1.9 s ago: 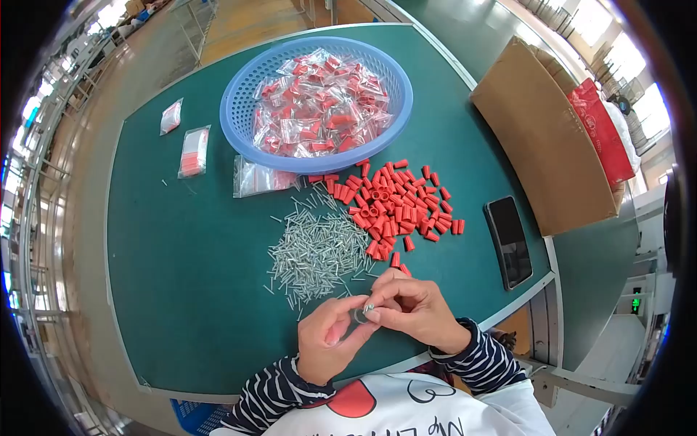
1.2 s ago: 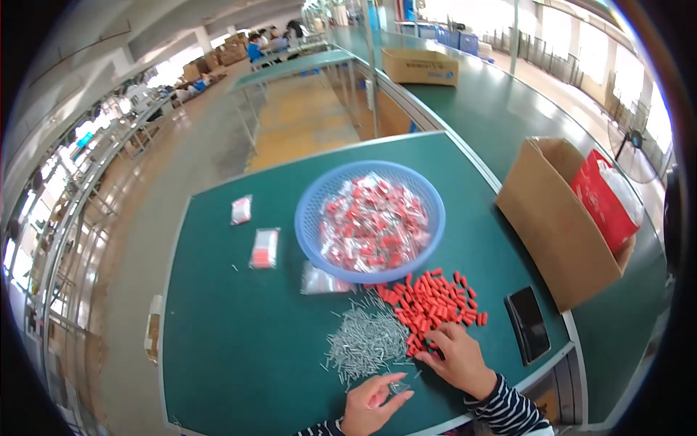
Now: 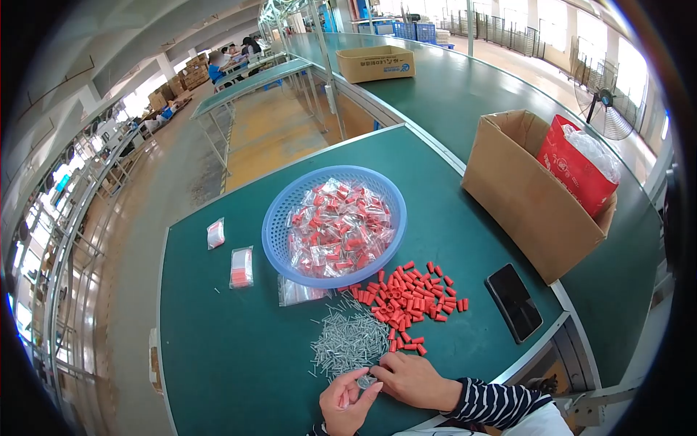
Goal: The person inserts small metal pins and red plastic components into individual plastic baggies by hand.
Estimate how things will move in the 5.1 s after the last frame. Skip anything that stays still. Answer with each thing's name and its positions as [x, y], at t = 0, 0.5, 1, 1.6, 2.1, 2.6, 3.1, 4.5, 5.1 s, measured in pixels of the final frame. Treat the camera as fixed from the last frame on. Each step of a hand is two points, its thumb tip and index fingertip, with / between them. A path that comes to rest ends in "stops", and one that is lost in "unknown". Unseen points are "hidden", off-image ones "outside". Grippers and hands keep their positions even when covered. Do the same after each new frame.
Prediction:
small clear zip bag: [366, 381] [363, 380] [367, 382] [374, 381] [381, 382] [381, 382] [383, 381] [379, 382] [371, 393]
bunch of empty red-striped zip bags: [344, 399] [342, 399] [342, 399] [357, 402] [359, 401] [360, 400] [362, 399] [362, 402] [356, 396]
pair of red plastic caps: hidden hidden hidden [404, 341] [410, 344] [412, 344] [400, 346] [376, 379] hidden
left hand: [380, 382]/[365, 368] [377, 386]/[362, 368] [379, 389]/[363, 368] [389, 392]/[377, 369] [392, 390]/[379, 369] [392, 391]/[379, 368] [393, 389]/[381, 368] [386, 387]/[377, 367] [394, 392]/[373, 388]
right hand: [379, 385]/[380, 376] [389, 383]/[390, 376] [394, 372]/[395, 367] [381, 389]/[377, 380] [416, 353]/[413, 336] [418, 352]/[415, 339] [409, 354]/[406, 341] [408, 382]/[383, 375] [392, 393]/[383, 383]

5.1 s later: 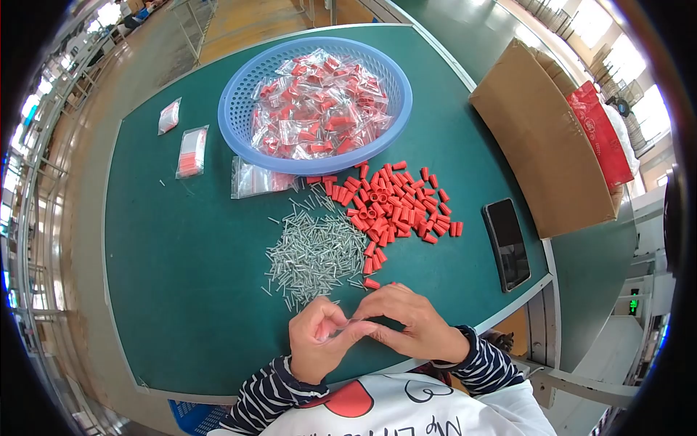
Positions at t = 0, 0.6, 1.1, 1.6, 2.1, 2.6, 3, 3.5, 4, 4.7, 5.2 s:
small clear zip bag: [342, 328] [362, 313] [360, 318] [356, 280] hidden hidden hidden hidden hidden hidden hidden
small clear zip bag: hidden hidden hidden hidden [336, 331] [340, 331] [356, 307] [358, 299] [351, 301] [362, 310] [362, 312]
bunch of empty red-striped zip bags: [322, 330] [314, 338] [317, 343] [293, 330] [319, 337] [326, 337] [314, 327] [313, 338] [323, 345] [319, 334] [332, 344]
left hand: [370, 330]/[344, 322] [355, 321]/[348, 312] [360, 326]/[354, 319] [300, 297]/[325, 285] [318, 310]/[350, 291] [320, 304]/[353, 287] [325, 293]/[342, 287] [353, 315]/[348, 305] [354, 320]/[345, 319] [343, 315]/[343, 312] [354, 328]/[353, 327]
right hand: [368, 331]/[359, 317] [374, 317]/[375, 306] [371, 323]/[367, 315] [360, 288]/[356, 270] [342, 328]/[340, 317] [343, 322]/[343, 313] [365, 304]/[366, 298] [371, 305]/[369, 296] [367, 323]/[365, 311] [368, 327]/[368, 318] [377, 339]/[364, 323]

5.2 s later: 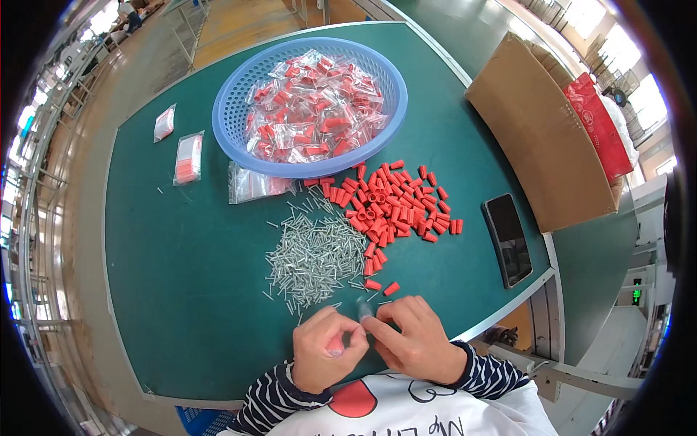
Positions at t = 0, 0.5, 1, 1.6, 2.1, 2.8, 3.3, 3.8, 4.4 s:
small clear zip bag: [364, 314] [375, 330] [364, 326] [362, 331] [359, 340] [370, 342] [354, 324] [355, 323] [362, 320]
pinch of small metal pins: hidden hidden hidden hidden [353, 286] [351, 285] [353, 284] [359, 320] [361, 322]
left hand: [357, 330]/[355, 329] [377, 345]/[375, 311] [373, 344]/[367, 320] [376, 351]/[365, 314] [370, 357]/[363, 325] [377, 354]/[371, 329] [365, 336]/[353, 309] [375, 330]/[359, 301] [373, 333]/[360, 306]
right hand: [379, 340]/[366, 325] [393, 343]/[382, 333] [391, 342]/[373, 335] [383, 342]/[369, 337] [385, 345]/[364, 341] [363, 296]/[363, 287] [364, 293]/[366, 284] [366, 329]/[363, 315] [380, 291]/[381, 278]

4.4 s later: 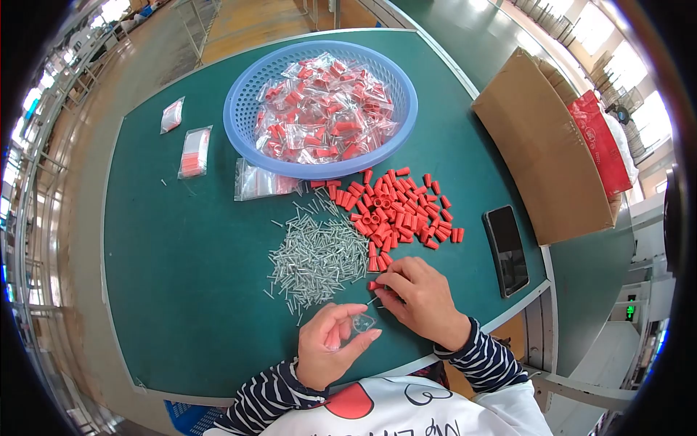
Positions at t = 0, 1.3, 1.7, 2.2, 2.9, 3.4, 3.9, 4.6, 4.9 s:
small clear zip bag: hidden hidden hidden hidden hidden hidden hidden [342, 322] [361, 311]
bunch of empty red-striped zip bags: [332, 340] [337, 341] [330, 340] [319, 344] [325, 352] [322, 349] [296, 340] [322, 344] [313, 336]
red plastic cap: [374, 286] [362, 321] [356, 323] hidden hidden hidden hidden hidden hidden
left hand: [373, 336]/[362, 309] [370, 335]/[362, 304] [378, 335]/[356, 315] [363, 328]/[356, 317] [366, 332]/[361, 325] [354, 327]/[352, 318] [306, 313]/[330, 293] [315, 313]/[339, 295] [329, 309]/[344, 300]
right hand: [381, 294]/[383, 282] [382, 341]/[378, 323] [385, 332]/[377, 313] [379, 326]/[376, 317] [379, 330]/[376, 320] [370, 324]/[367, 321] [342, 321]/[342, 304] [351, 327]/[349, 319] [367, 315]/[369, 310]

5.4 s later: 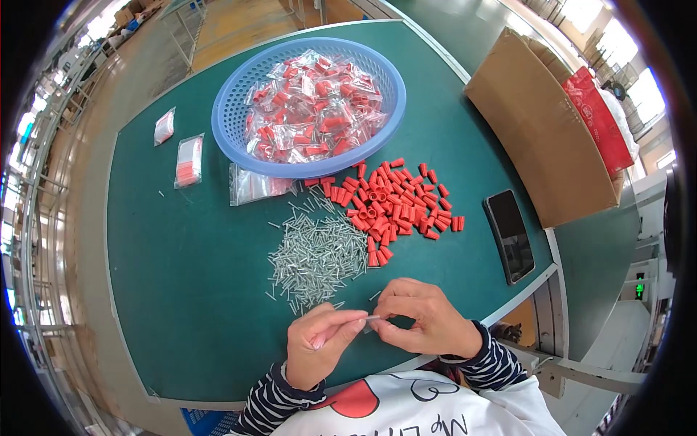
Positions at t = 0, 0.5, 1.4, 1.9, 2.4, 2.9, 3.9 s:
bunch of empty red-striped zip bags: [319, 340] [329, 350] [327, 339] [331, 345] [340, 352] [336, 350] [331, 342]
pinch of small metal pins: hidden hidden hidden hidden hidden [346, 270] [363, 276]
left hand: [361, 325]/[358, 313] [362, 325]/[351, 325] [350, 320]/[348, 320] [359, 329]/[354, 319] [374, 341]/[368, 314] [373, 336]/[363, 313] [367, 327]/[355, 303]
right hand: [379, 326]/[379, 320] [374, 325]/[371, 316] [371, 331]/[371, 323] [379, 336]/[368, 324] [390, 336]/[377, 328] [362, 279]/[352, 270] [367, 275]/[360, 278]

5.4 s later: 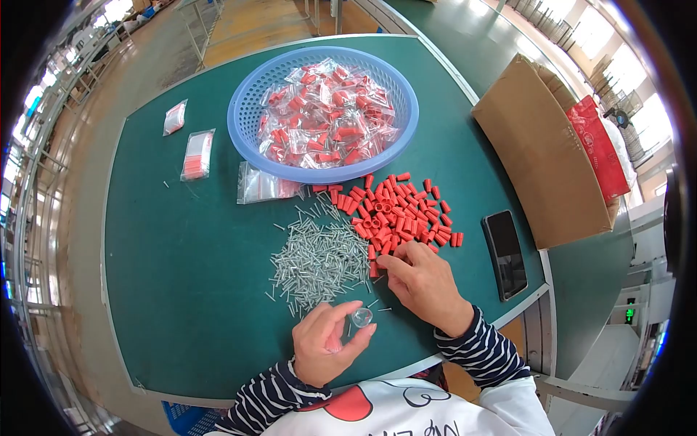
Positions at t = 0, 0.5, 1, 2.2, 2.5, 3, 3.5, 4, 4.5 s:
small clear zip bag: [360, 317] [358, 314] [358, 318] [362, 307] [364, 305] [377, 322] [376, 290] [330, 287] [330, 283]
bunch of empty red-striped zip bags: [333, 342] [335, 340] [338, 343] [357, 348] [361, 340] [330, 330] [292, 328] [278, 317] [284, 307]
pair of red plastic caps: [382, 264] [365, 320] hidden [359, 311] [359, 307] [377, 324] [375, 294] [329, 291] [333, 285]
left hand: [367, 327]/[357, 303] [364, 326]/[356, 299] [366, 328]/[360, 301] [364, 326]/[375, 314] [364, 319]/[372, 313] [361, 312]/[364, 309] [332, 313]/[329, 286] [320, 297]/[315, 284] [318, 294]/[316, 287]
right hand: [391, 277]/[385, 261] [387, 328]/[363, 307] [385, 335]/[365, 317] [395, 321]/[385, 302] [394, 317]/[386, 297] [391, 332]/[385, 317] [385, 290]/[382, 286] [341, 291]/[334, 281] [346, 281]/[344, 282]

